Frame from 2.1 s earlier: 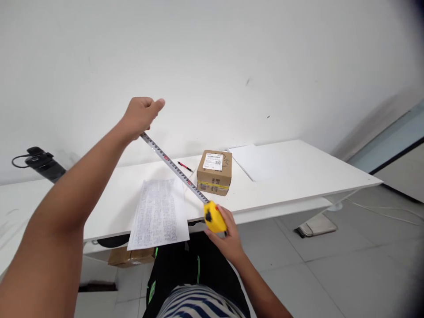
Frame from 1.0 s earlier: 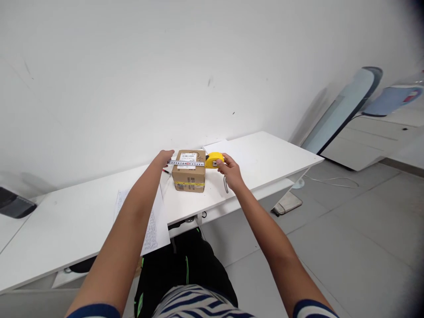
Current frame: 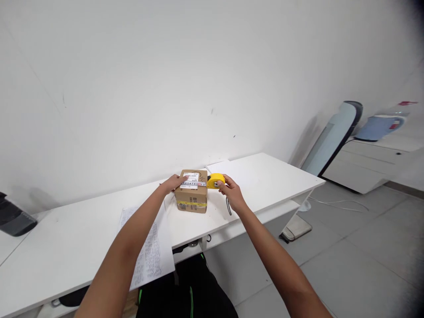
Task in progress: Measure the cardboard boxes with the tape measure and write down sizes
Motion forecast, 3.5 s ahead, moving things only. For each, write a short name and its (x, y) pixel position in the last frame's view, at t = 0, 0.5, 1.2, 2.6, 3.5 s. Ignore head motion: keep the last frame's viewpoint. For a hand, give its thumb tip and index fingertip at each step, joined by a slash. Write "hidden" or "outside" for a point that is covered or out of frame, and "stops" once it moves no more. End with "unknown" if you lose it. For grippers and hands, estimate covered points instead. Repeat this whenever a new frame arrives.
yellow tape measure: (216, 181) (214, 180) (199, 200) (208, 205) (179, 205)
cardboard box with yellow tape: (192, 191) (192, 191) (192, 191) (187, 187) (180, 201)
left hand: (190, 175)/(184, 182) (180, 180)/(172, 188) unknown
right hand: (218, 181)/(218, 175) (217, 180)/(218, 173) (194, 202)/(202, 188) (203, 209)/(211, 201) (183, 213)/(183, 195)

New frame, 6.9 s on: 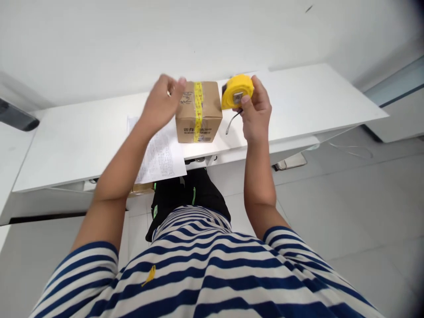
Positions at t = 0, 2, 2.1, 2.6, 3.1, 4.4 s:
yellow tape measure: (237, 92) (214, 126) (211, 129) (208, 138) (248, 136) (141, 116)
cardboard box with yellow tape: (199, 111) (199, 111) (199, 111) (199, 111) (205, 110) (227, 95)
red pen: (165, 84) (165, 84) (165, 84) (165, 84) (165, 84) (171, 100)
right hand: (243, 98)/(248, 79) (217, 134)/(221, 121) (217, 134)/(220, 123) (207, 149)/(224, 119) (252, 132)/(250, 135) (178, 105)/(180, 108)

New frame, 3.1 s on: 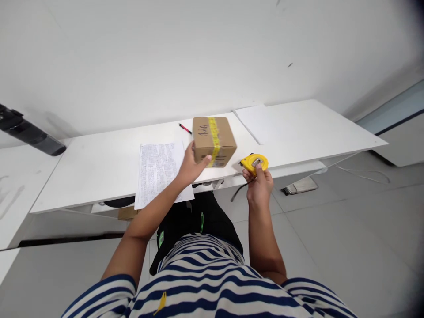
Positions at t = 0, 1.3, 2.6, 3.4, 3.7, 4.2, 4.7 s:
yellow tape measure: (254, 163) (156, 144) (168, 140) (169, 141) (169, 140) (168, 140) (165, 139)
cardboard box with yellow tape: (214, 141) (232, 127) stops
left hand: (210, 154)/(196, 140) (154, 138)/(153, 141) (167, 133)/(166, 135) (168, 136)/(161, 137) (170, 136)/(160, 137) (168, 135)/(163, 137) (166, 134)/(160, 136)
right hand: (258, 161)/(256, 163) (188, 134)/(190, 136) (177, 140)/(180, 147) (178, 141)/(182, 148) (179, 140)/(183, 147) (180, 139)/(183, 147) (182, 138)/(185, 145)

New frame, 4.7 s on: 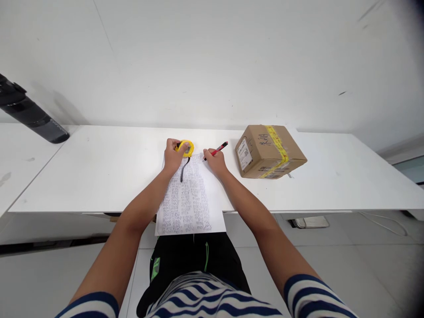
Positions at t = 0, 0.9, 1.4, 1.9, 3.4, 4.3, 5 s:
yellow tape measure: (185, 148) (192, 152) (195, 152) (194, 154) (192, 155) (186, 150) (329, 317)
red pen: (217, 150) (217, 150) (210, 161) stops
left hand: (187, 143)/(179, 143) (195, 153)/(186, 140) (200, 160)/(188, 154) (199, 161)/(191, 158) (186, 142)/(193, 148) (181, 135)/(190, 141) (249, 138)/(244, 130)
right hand: (205, 151)/(206, 160) (205, 150)/(205, 159) (209, 150)/(205, 145) (197, 148)/(191, 146) (189, 154)/(186, 149) (182, 159)/(187, 142) (345, 302)/(303, 280)

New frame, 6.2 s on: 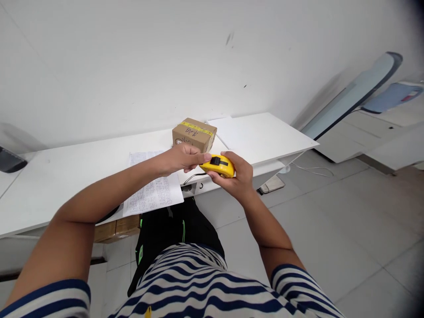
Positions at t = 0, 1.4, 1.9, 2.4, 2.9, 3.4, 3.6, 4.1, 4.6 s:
yellow tape measure: (218, 165) (252, 141) (238, 140) (244, 146) (217, 133) (220, 132) (226, 125) (229, 131) (234, 131)
cardboard box with yellow tape: (194, 138) (194, 138) (194, 138) (194, 138) (194, 138) (194, 138) (196, 140) (203, 147) (203, 147)
right hand: (207, 173)/(217, 155) (241, 143)/(255, 129) (231, 141)/(242, 130) (239, 143)/(250, 135) (212, 132)/(218, 123) (212, 131)/(224, 122) (218, 127)/(229, 119) (225, 136)/(228, 119) (232, 136)/(235, 122)

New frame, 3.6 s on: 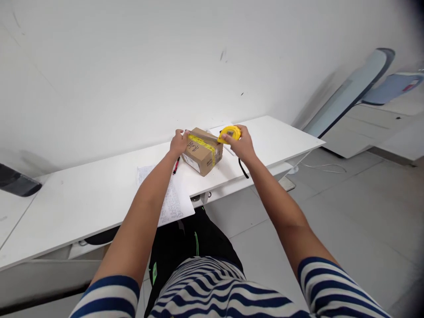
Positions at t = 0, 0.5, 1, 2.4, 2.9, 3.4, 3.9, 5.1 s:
yellow tape measure: (230, 134) (233, 140) (238, 140) (234, 131) (232, 131) (232, 130) (267, 169) (209, 138)
cardboard box with yellow tape: (201, 151) (209, 157) (209, 157) (212, 158) (213, 157) (213, 158) (212, 153) (183, 144)
left hand: (187, 131)/(185, 133) (187, 132)/(188, 138) (197, 142)/(189, 135) (199, 149)/(191, 147) (200, 148)/(190, 147) (199, 149)/(190, 148) (224, 172)/(219, 151) (176, 137)/(170, 140)
right hand: (222, 138)/(232, 128) (230, 145)/(231, 129) (237, 144)/(238, 131) (232, 129)/(231, 125) (230, 129)/(230, 126) (230, 127)/(230, 124) (281, 166)/(270, 162) (201, 140)/(204, 135)

